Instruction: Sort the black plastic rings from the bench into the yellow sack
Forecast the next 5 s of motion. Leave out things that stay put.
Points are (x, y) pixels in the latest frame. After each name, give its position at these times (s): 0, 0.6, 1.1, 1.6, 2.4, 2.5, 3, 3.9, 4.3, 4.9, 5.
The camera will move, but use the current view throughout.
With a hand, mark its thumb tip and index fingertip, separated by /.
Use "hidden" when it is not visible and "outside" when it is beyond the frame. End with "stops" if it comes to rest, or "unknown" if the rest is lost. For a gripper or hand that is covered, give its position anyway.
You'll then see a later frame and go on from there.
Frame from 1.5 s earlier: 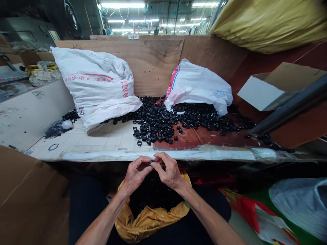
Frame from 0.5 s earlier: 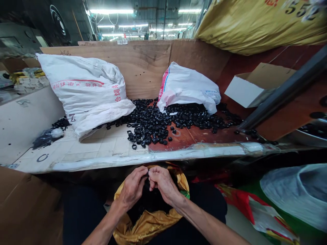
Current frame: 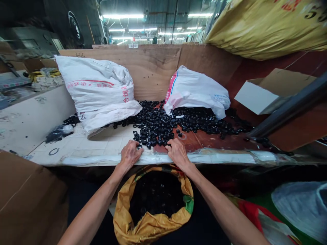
black plastic ring: (139, 146) (146, 147) (146, 147) (146, 149) (146, 147) (146, 147) (146, 150) (151, 162) (153, 165) hidden hidden
left hand: (140, 148)/(139, 145) (147, 151)/(147, 145) (147, 152)/(146, 147) (147, 153)/(147, 149) (147, 153)/(145, 149) (147, 153)/(146, 149) (147, 154)/(146, 149) (150, 167)/(150, 161) (152, 170)/(153, 164) (149, 149)/(148, 146) (149, 148)/(149, 145)
right hand: (168, 146)/(167, 145) (151, 150)/(152, 147) (149, 150)/(149, 147) (149, 149)/(149, 154) (149, 149)/(147, 143) (148, 149)/(147, 144) (149, 151)/(150, 154) (154, 164)/(152, 164) (155, 165)/(155, 168) (165, 146)/(162, 144) (163, 146)/(160, 145)

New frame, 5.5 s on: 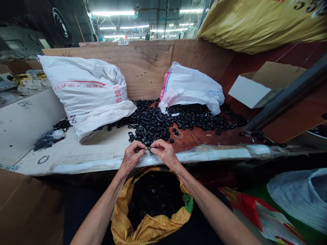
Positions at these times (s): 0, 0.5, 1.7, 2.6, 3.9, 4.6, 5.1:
black plastic ring: (146, 149) (147, 148) (150, 150) (149, 150) (147, 150) (149, 151) (148, 160)
left hand: (145, 150)/(145, 149) (149, 151)/(147, 147) (150, 153)/(149, 149) (149, 153)/(149, 151) (146, 153)/(146, 152) (149, 155)/(148, 152) (148, 165)/(148, 161)
right hand: (152, 149)/(151, 148) (154, 147)/(155, 142) (153, 151)/(150, 149) (152, 148)/(151, 153) (149, 147)/(149, 154) (152, 152)/(151, 154) (151, 161)/(150, 163)

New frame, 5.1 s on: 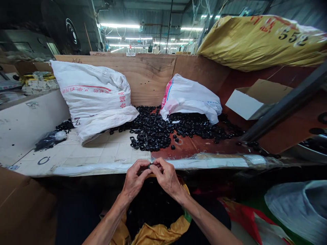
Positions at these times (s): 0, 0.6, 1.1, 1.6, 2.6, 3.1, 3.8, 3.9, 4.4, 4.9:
black plastic ring: (151, 165) (154, 172) hidden hidden hidden hidden hidden hidden hidden hidden
black plastic ring: hidden hidden hidden (145, 152) (145, 154) (146, 155) (146, 156) (146, 156) (147, 161) (148, 171)
left hand: (150, 170)/(150, 166) (152, 176)/(152, 172) (148, 160)/(150, 156) (142, 153)/(145, 151) (145, 158)/(145, 153) (146, 160)/(146, 155) (145, 161)/(145, 156) (145, 160)/(145, 156) (146, 165)/(146, 160) (149, 176)/(149, 171)
right hand: (153, 166)/(152, 168) (157, 174)/(156, 174) (170, 156)/(171, 153) (160, 154)/(157, 151) (149, 156)/(149, 153) (149, 155)/(147, 154) (149, 157)/(147, 157) (148, 157)/(149, 161) (150, 162)/(147, 162) (153, 171)/(151, 175)

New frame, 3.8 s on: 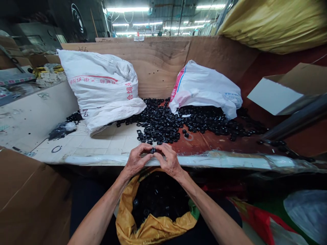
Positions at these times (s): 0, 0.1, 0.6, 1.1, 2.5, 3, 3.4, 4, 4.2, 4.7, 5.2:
black plastic ring: (153, 150) (153, 150) (154, 155) (155, 166) hidden hidden hidden hidden hidden hidden hidden
black plastic ring: hidden hidden (150, 142) (150, 142) (150, 142) (151, 147) (151, 148) (152, 149) stops
left hand: (152, 155)/(152, 151) (152, 155)/(151, 150) (153, 159)/(153, 155) (156, 171)/(156, 166) (151, 155)/(151, 151) (148, 148)/(151, 145) (151, 150)/(152, 146) (153, 154)/(151, 148) (153, 154)/(153, 148) (153, 155)/(153, 150) (153, 155)/(153, 151)
right hand: (156, 152)/(153, 151) (155, 152)/(155, 156) (157, 157)/(154, 156) (160, 166)/(158, 170) (172, 152)/(171, 151) (170, 144)/(170, 143) (168, 145)/(166, 142) (156, 152)/(153, 148) stops

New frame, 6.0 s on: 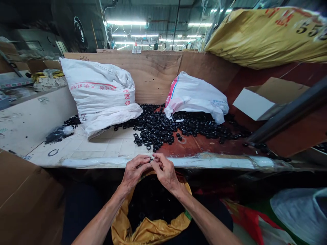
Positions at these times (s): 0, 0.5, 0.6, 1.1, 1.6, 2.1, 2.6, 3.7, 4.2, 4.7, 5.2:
black plastic ring: (152, 159) (153, 169) (153, 171) (157, 181) (153, 181) hidden hidden hidden hidden hidden hidden
black plastic ring: (149, 148) (149, 148) (149, 148) (149, 148) (149, 148) (149, 147) (151, 148) (154, 150) (153, 151) (155, 151) (154, 149)
left hand: (150, 165)/(150, 162) (151, 174)/(150, 169) (152, 176)/(150, 171) (153, 185)/(158, 181) (149, 187)/(154, 182) (149, 149)/(149, 146) (150, 151)/(152, 148) (154, 153)/(155, 149) (154, 154)/(156, 151) (154, 154)/(156, 151) (152, 151)/(153, 148)
right hand: (154, 162)/(152, 161) (156, 172)/(154, 172) (156, 173)/(155, 173) (155, 176)/(156, 183) (152, 178)/(155, 187) (156, 151)/(154, 149) (157, 149)/(154, 147) (157, 151)/(155, 150) (156, 149)/(157, 156) (156, 149)/(155, 154) (154, 152)/(156, 155)

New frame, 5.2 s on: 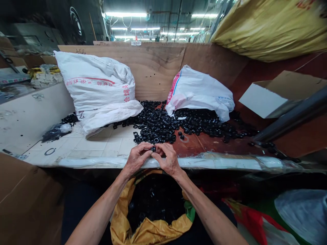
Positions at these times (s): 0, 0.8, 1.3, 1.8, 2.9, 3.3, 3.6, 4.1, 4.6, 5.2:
black plastic ring: (154, 148) (156, 166) hidden hidden hidden hidden hidden hidden hidden hidden
black plastic ring: hidden hidden (157, 144) (152, 147) (155, 148) (155, 149) (156, 149) (154, 149) (154, 151) hidden
left hand: (152, 151)/(153, 148) (152, 172)/(156, 168) (154, 144)/(159, 142) (151, 150)/(152, 143) (156, 152)/(156, 148) (156, 153)/(156, 149) (155, 152)/(155, 148) (155, 152)/(155, 148) (155, 155)/(155, 152) (155, 144)/(156, 139)
right hand: (154, 152)/(156, 155) (157, 167)/(157, 169) (161, 147)/(159, 143) (160, 149)/(158, 149) (158, 148)/(156, 150) (157, 149)/(155, 152) (157, 150)/(155, 148) (157, 151)/(156, 153) (157, 153)/(156, 152) (165, 144)/(163, 139)

